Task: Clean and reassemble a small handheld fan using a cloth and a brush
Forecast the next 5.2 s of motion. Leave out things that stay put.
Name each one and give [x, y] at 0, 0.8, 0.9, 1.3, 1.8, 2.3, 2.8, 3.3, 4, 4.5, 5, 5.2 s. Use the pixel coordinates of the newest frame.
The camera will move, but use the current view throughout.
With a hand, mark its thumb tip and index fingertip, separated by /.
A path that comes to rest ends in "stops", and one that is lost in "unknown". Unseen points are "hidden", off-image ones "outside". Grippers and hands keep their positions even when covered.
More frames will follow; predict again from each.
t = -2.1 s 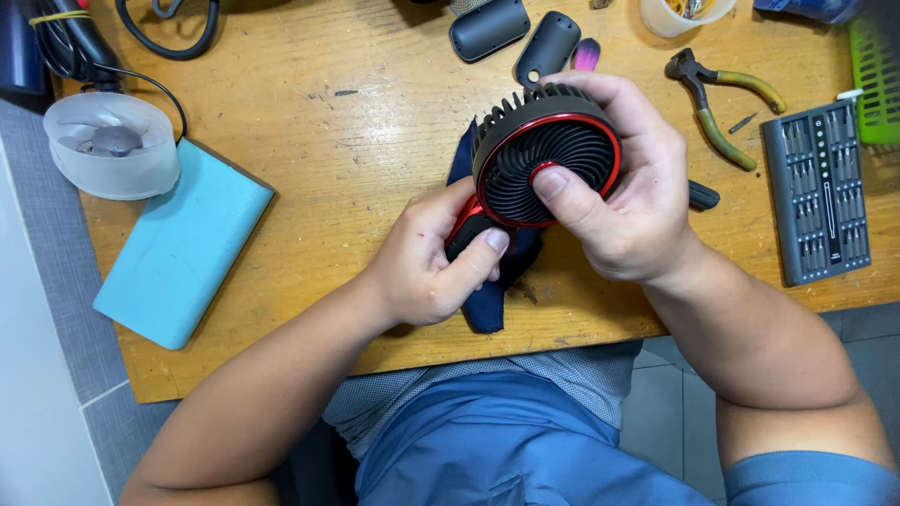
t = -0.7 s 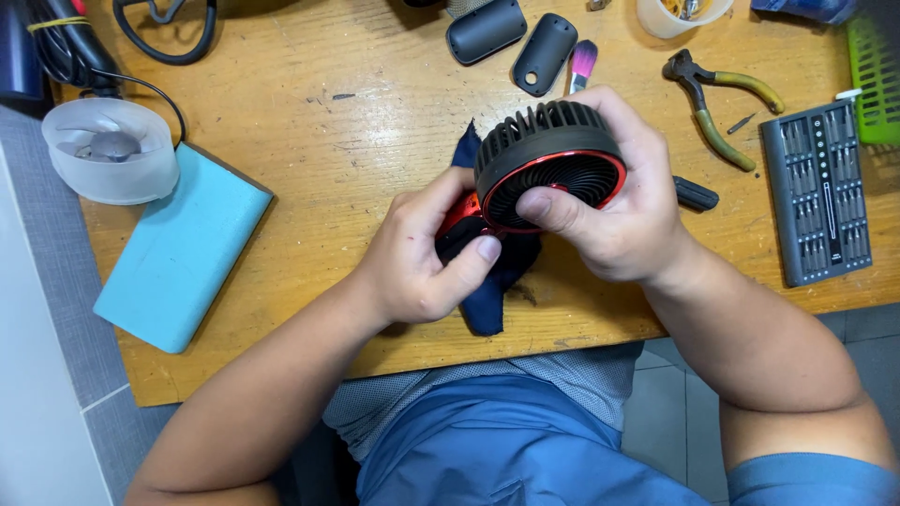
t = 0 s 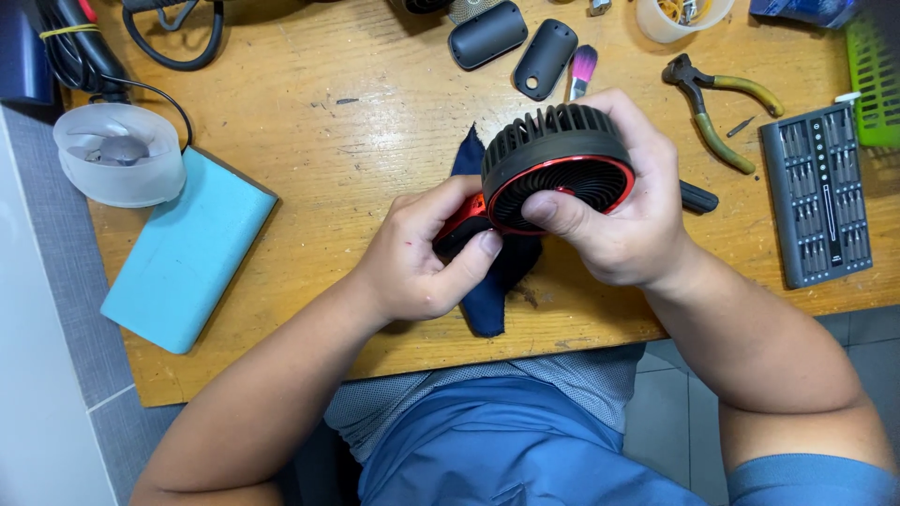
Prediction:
red and black handheld fan: [541, 176] [442, 145] [419, 119] [412, 113] [421, 113] [452, 118] [448, 116] [449, 119] [453, 126] [443, 125] [449, 128] [453, 130]
slim grey precision screwdriver: hidden [565, 195] [565, 195] [565, 195] [618, 135] [579, 212] [566, 218] [577, 214] [592, 228] [619, 210] stops
left hand: [497, 241]/[501, 199] [413, 175]/[456, 161] [412, 187]/[437, 143] [426, 182]/[420, 124] [397, 152]/[405, 102] [437, 170]/[417, 99] [434, 165]/[422, 96] [435, 167]/[419, 94] [440, 185]/[413, 100] [438, 181]/[396, 96] [443, 186]/[401, 102] [449, 188]/[401, 98]
right hand: [530, 202]/[559, 134] [671, 94]/[595, 36] [709, 49]/[629, 29] [575, 160]/[597, 139] [595, 145]/[602, 129] [548, 211]/[557, 193] [532, 214]/[540, 194] [544, 217]/[554, 194] [556, 221]/[566, 204] [584, 210]/[601, 185] [572, 216]/[584, 188] [574, 211]/[585, 185]

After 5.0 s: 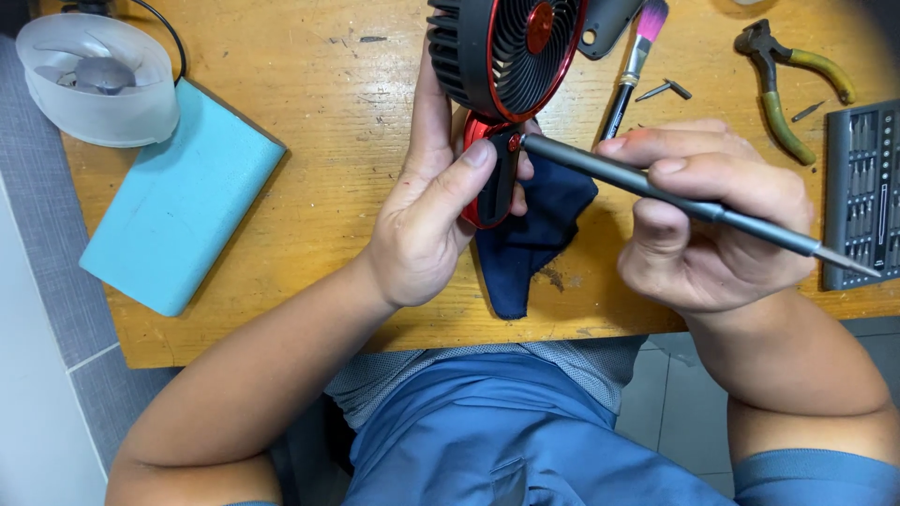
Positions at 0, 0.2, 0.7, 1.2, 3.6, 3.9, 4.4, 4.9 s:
red and black handheld fan: [503, 84] [511, 87] [458, 59] [470, 70] [427, 56] stops
slim grey precision screwdriver: [696, 205] [697, 204] [731, 180] [797, 81] [704, 252] stops
navy blue cloth: [533, 225] [533, 225] [533, 225] [533, 225] [533, 225] [528, 177] [504, 121] [533, 97]
black cover plate with hole and logo: [607, 22] [607, 22] [607, 22] [607, 22] [574, 64] [576, 66] [661, 22] [597, 144]
left hand: [488, 153]/[440, 47] [495, 156]/[443, 41] [482, 117]/[452, 62] [445, 134]/[470, 77] outside [576, 269]/[527, 237] [445, 123]/[460, 81] [494, 185]/[510, 105]
right hand: [643, 202]/[658, 170] [648, 196]/[664, 166] [708, 174]/[727, 149] [820, 60]/[793, 51] [588, 72]/[587, 8] [597, 57]/[600, 15] [687, 30]/[692, 3] [599, 188]/[625, 190]

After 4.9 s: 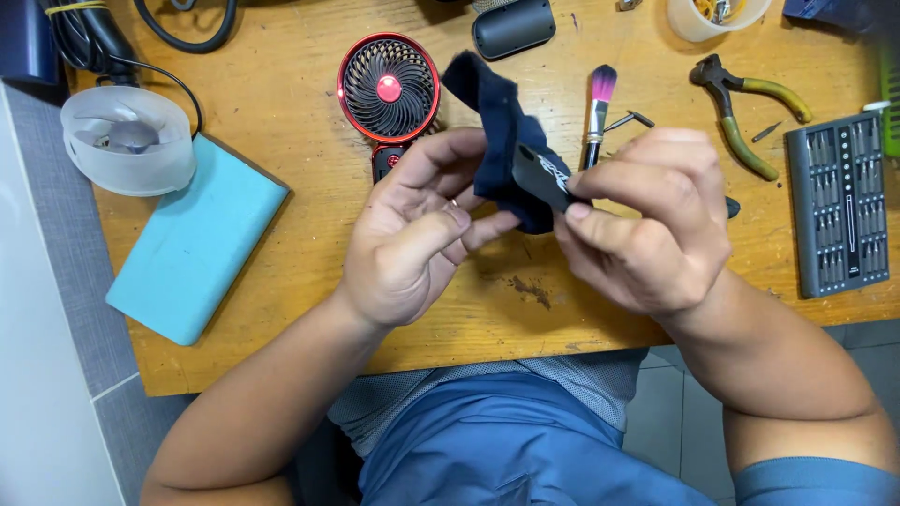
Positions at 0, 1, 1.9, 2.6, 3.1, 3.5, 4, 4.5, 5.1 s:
navy blue cloth: [499, 138] [522, 191] [530, 187] [562, 168] [543, 177] [508, 163] [547, 178] [532, 210] [535, 197]
black cover plate with hole and logo: [546, 179] [516, 215] [549, 169] [581, 150] [594, 142] [563, 159] hidden hidden hidden
left hand: [471, 215]/[481, 145] [481, 213]/[484, 183] [444, 163]/[494, 169] [582, 334]/[530, 211] [465, 184]/[495, 172] [433, 140]/[444, 113] [501, 219]/[497, 167] [493, 199]/[481, 196] [509, 210]/[501, 193]
right hand: [558, 214]/[579, 215] [568, 205]/[557, 184] [574, 158]/[546, 178] [584, 140]/[556, 129] [616, 114]/[560, 123] [586, 152]/[551, 110] [556, 196]/[551, 180] [527, 240]/[512, 206] [528, 205]/[525, 205]

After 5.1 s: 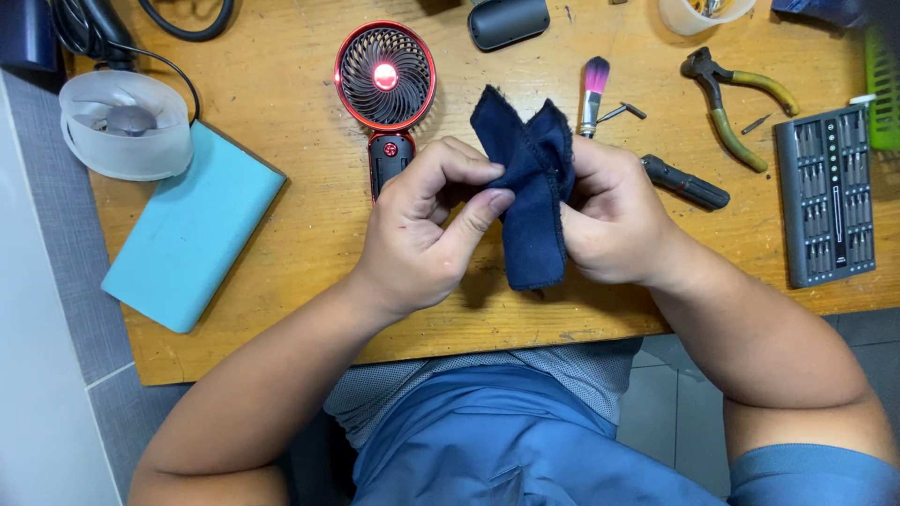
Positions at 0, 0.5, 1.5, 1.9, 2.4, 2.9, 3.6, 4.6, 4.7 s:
navy blue cloth: [529, 183] [534, 188] [554, 204] [532, 183] [536, 189] [523, 187] [534, 185] [514, 210] [519, 216]
black cover plate with hole and logo: hidden hidden hidden [513, 162] [515, 181] [505, 173] [490, 162] [521, 182] [512, 193]
left hand: [503, 195]/[495, 178] [507, 196]/[498, 164] [515, 214]/[501, 212] [479, 174]/[491, 162] [483, 186]/[495, 161] [487, 191]/[481, 176] [450, 213]/[417, 154] [500, 189]/[514, 164] [491, 186]/[510, 158]
right hand: [522, 191]/[520, 191] [545, 193]/[526, 168] [548, 175]/[534, 198] [536, 195]/[515, 155] [541, 192]/[554, 210] [522, 212]/[502, 182] [520, 197]/[566, 201] [510, 220]/[510, 205] [534, 176]/[531, 212]

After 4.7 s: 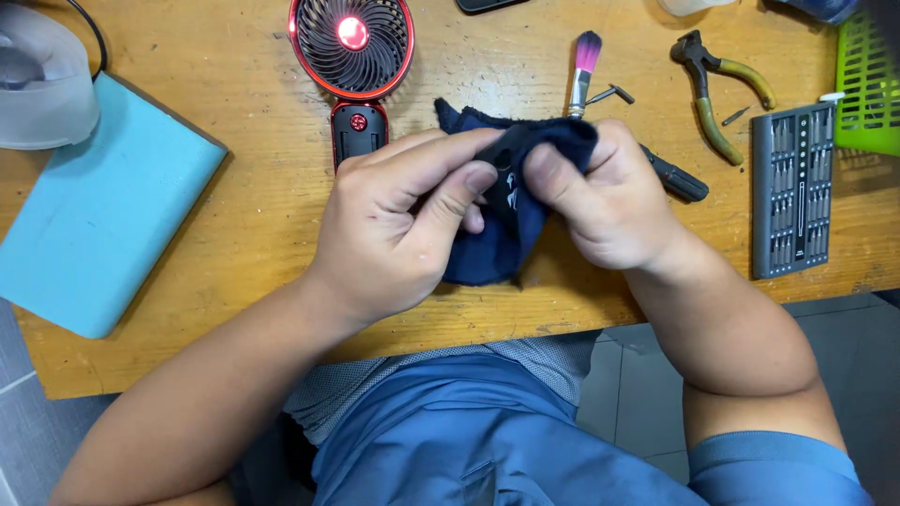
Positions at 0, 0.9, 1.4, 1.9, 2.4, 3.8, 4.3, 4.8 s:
navy blue cloth: [509, 204] [522, 205] [538, 200] [519, 202] [533, 161] [552, 187] [545, 195] [531, 184]
black cover plate with hole and logo: [506, 177] [482, 198] [516, 205] [496, 203] [521, 140] [526, 131] [505, 146] [520, 150]
left hand: [487, 169]/[508, 137] [473, 155]/[491, 165] [513, 207]/[525, 162] [482, 164]/[491, 144] [501, 186]/[492, 138] [516, 180]/[513, 176] [506, 189]/[481, 203] [502, 184]/[495, 195]
right hand: [531, 159]/[520, 198] [510, 229]/[492, 197] [555, 152]/[556, 217] [532, 170]/[539, 209] [510, 202]/[512, 130] [523, 164]/[531, 165] [525, 175]/[541, 196] [532, 159]/[537, 195]

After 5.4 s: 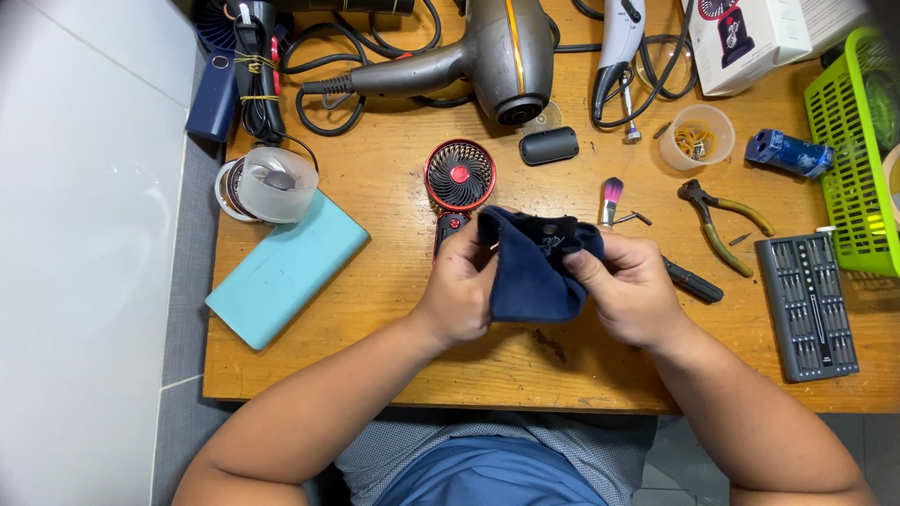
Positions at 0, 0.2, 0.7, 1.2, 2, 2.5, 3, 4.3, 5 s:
navy blue cloth: [534, 267] [533, 247] [535, 252] [556, 258] [537, 240] [544, 226] [551, 232] [576, 257] [580, 257]
black cover plate with hole and logo: [551, 235] [568, 230] [576, 233] [583, 221] [558, 248] [529, 222] [551, 236] [572, 245] [590, 241]
left hand: [521, 247]/[528, 236] [508, 231]/[510, 183] [530, 248]/[544, 224] [519, 268]/[538, 245] [543, 260]/[555, 245] [521, 235]/[530, 209] [542, 258]/[549, 230] [557, 260]/[560, 266] [558, 276]/[553, 271]
right hand: [569, 251]/[561, 268] [574, 243]/[572, 240] [580, 250]/[585, 240] [617, 213]/[604, 223] [581, 232]/[583, 242] [690, 292]/[572, 294] [564, 277]/[564, 270] [567, 258]/[568, 241] [583, 255]/[586, 226]

